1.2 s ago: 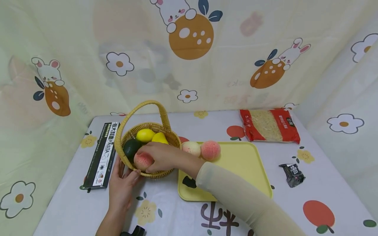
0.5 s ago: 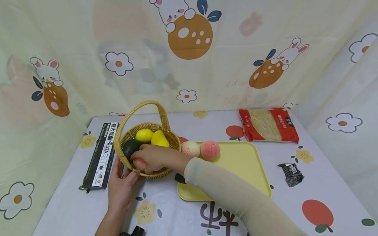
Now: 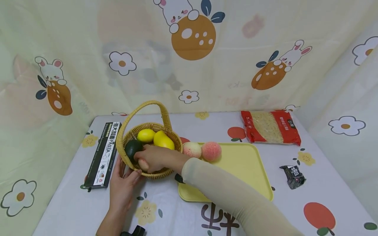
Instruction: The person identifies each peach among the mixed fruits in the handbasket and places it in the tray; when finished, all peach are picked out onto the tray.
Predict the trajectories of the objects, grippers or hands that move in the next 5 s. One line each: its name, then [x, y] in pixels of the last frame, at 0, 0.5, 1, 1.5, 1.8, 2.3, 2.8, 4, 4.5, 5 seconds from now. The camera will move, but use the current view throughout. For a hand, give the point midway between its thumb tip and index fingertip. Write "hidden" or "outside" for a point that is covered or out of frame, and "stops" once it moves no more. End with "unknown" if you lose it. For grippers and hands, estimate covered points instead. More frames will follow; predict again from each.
pink and cream peach: [144, 164] [145, 165] [145, 165] [146, 164] [147, 162] [148, 160] [149, 160] [171, 154] [182, 152] [194, 152]
right hand: [146, 162] [146, 160] [147, 161] [149, 163] [152, 164] [153, 164] [154, 165] [174, 158] [185, 155] [197, 156]

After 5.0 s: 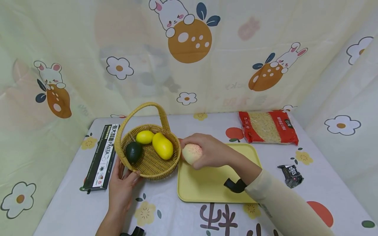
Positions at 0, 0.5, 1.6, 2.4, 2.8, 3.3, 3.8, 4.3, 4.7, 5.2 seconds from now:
pink and cream peach: [192, 153] [202, 154] [229, 163] [235, 158] [234, 154] stops
right hand: [194, 157] [204, 157] [226, 164] [236, 159] [234, 155] [231, 154] [231, 151] [229, 152] [229, 151] [232, 152]

